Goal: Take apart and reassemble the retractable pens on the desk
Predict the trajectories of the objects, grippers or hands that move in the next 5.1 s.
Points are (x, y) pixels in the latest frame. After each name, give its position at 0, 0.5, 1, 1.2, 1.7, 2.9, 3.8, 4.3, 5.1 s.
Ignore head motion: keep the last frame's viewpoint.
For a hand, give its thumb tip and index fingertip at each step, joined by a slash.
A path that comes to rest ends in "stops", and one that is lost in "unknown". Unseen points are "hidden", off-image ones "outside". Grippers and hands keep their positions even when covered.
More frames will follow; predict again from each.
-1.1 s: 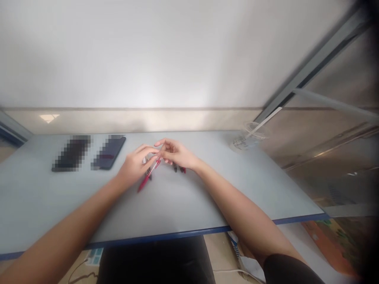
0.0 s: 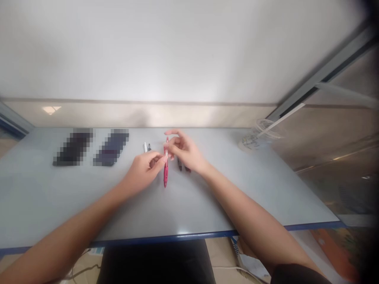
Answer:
red retractable pen: (166, 163) (174, 150) (176, 151) (175, 152) (176, 151) (176, 155) (176, 148) stops
black retractable pen: (150, 160) (150, 160) (150, 160) (152, 160) (158, 157) (158, 151) (155, 151) (155, 164) (156, 163)
left hand: (166, 156)/(159, 167) (158, 159)/(152, 160) (158, 161)/(149, 164) (158, 163)/(150, 165) (159, 162)/(152, 167) (157, 158)/(152, 165) (148, 150)/(148, 145) (154, 162)/(142, 174) (155, 166)/(148, 175)
right hand: (164, 143)/(166, 138) (171, 133)/(174, 130) (170, 135)/(173, 134) (170, 134)/(174, 133) (171, 134)/(175, 133) (174, 141)/(174, 142) (164, 157)/(182, 172) (166, 166)/(184, 175) (161, 153)/(183, 168)

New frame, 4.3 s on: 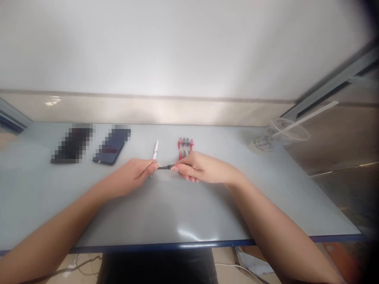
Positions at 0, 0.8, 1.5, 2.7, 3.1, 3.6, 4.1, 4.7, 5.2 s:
black retractable pen: (159, 167) (159, 167) (164, 168) (160, 164) (160, 158) (166, 151) (159, 157) (159, 158) (159, 160)
left hand: (158, 164)/(144, 177) (159, 169)/(151, 177) (160, 172)/(151, 180) (158, 166)/(144, 177) (155, 163)/(150, 170) (158, 160)/(155, 170) (157, 160)/(154, 172) (157, 162)/(157, 163) (157, 164)/(156, 165)
right hand: (171, 170)/(190, 180) (165, 155)/(190, 172) (166, 163)/(187, 175) (172, 164)/(175, 165) (173, 156)/(176, 157) (186, 135)/(186, 134) (172, 153)/(175, 155) (171, 160)/(173, 161) (173, 161)/(176, 164)

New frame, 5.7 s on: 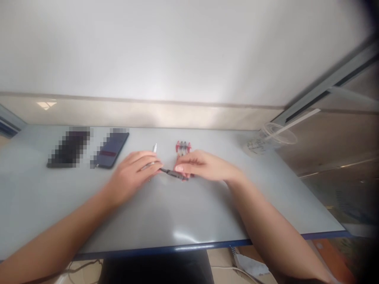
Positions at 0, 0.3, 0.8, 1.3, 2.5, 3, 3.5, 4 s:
black retractable pen: (161, 169) (163, 178) (172, 165) (174, 164) (182, 153) (179, 154) (178, 153) (181, 153)
left hand: (158, 171)/(162, 170) (159, 171)/(167, 173) (138, 160)/(143, 156) (71, 174)/(59, 161) (80, 153)/(68, 145) (83, 153)/(68, 143) (84, 156)/(71, 143) (83, 154)/(75, 144)
right hand: (172, 167)/(177, 175) (157, 160)/(152, 155) (165, 148)/(167, 141) (169, 146)/(174, 143) (177, 138)/(180, 134) stops

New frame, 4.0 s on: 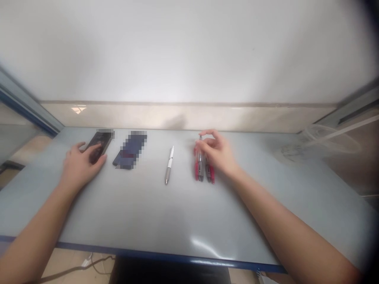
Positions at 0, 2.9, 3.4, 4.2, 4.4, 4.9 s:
black retractable pen: (201, 159) (193, 164) stops
black smartphone: (98, 146) (115, 143) stops
left hand: (106, 155)/(100, 145) (113, 146)/(115, 143) (110, 143)/(112, 148) (110, 160)/(118, 142) (110, 163)/(118, 141) (114, 163)/(118, 139)
right hand: (195, 140)/(199, 138) (114, 121)/(111, 133) (107, 137)/(113, 135) (119, 120)/(113, 132) stops

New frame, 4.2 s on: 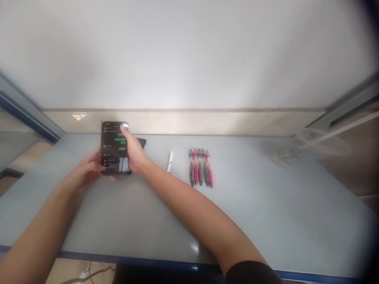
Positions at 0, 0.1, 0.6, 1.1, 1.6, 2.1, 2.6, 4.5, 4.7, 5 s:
black smartphone: (115, 148) (116, 150) (115, 149) (100, 146) (97, 144) (101, 146) stops
left hand: (109, 166)/(117, 148) (109, 168)/(117, 147) (113, 168)/(117, 145) (92, 161)/(100, 148) (93, 160)/(98, 150) (97, 163)/(103, 148) (96, 159)/(104, 148) stops
right hand: (119, 126)/(113, 138) (119, 126)/(112, 138) (118, 125)/(112, 137) (93, 142)/(96, 145) (94, 162)/(96, 148) (102, 158)/(101, 146) (103, 154)/(102, 147) (99, 156)/(101, 150) (99, 165)/(99, 152) (96, 160)/(101, 148)

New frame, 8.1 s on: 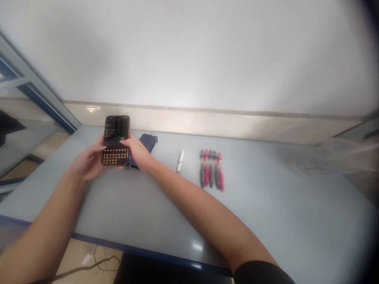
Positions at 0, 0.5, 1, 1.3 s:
right hand: (119, 141)/(117, 141) (118, 150)/(115, 139) (117, 166)/(115, 141) (114, 161)/(113, 139)

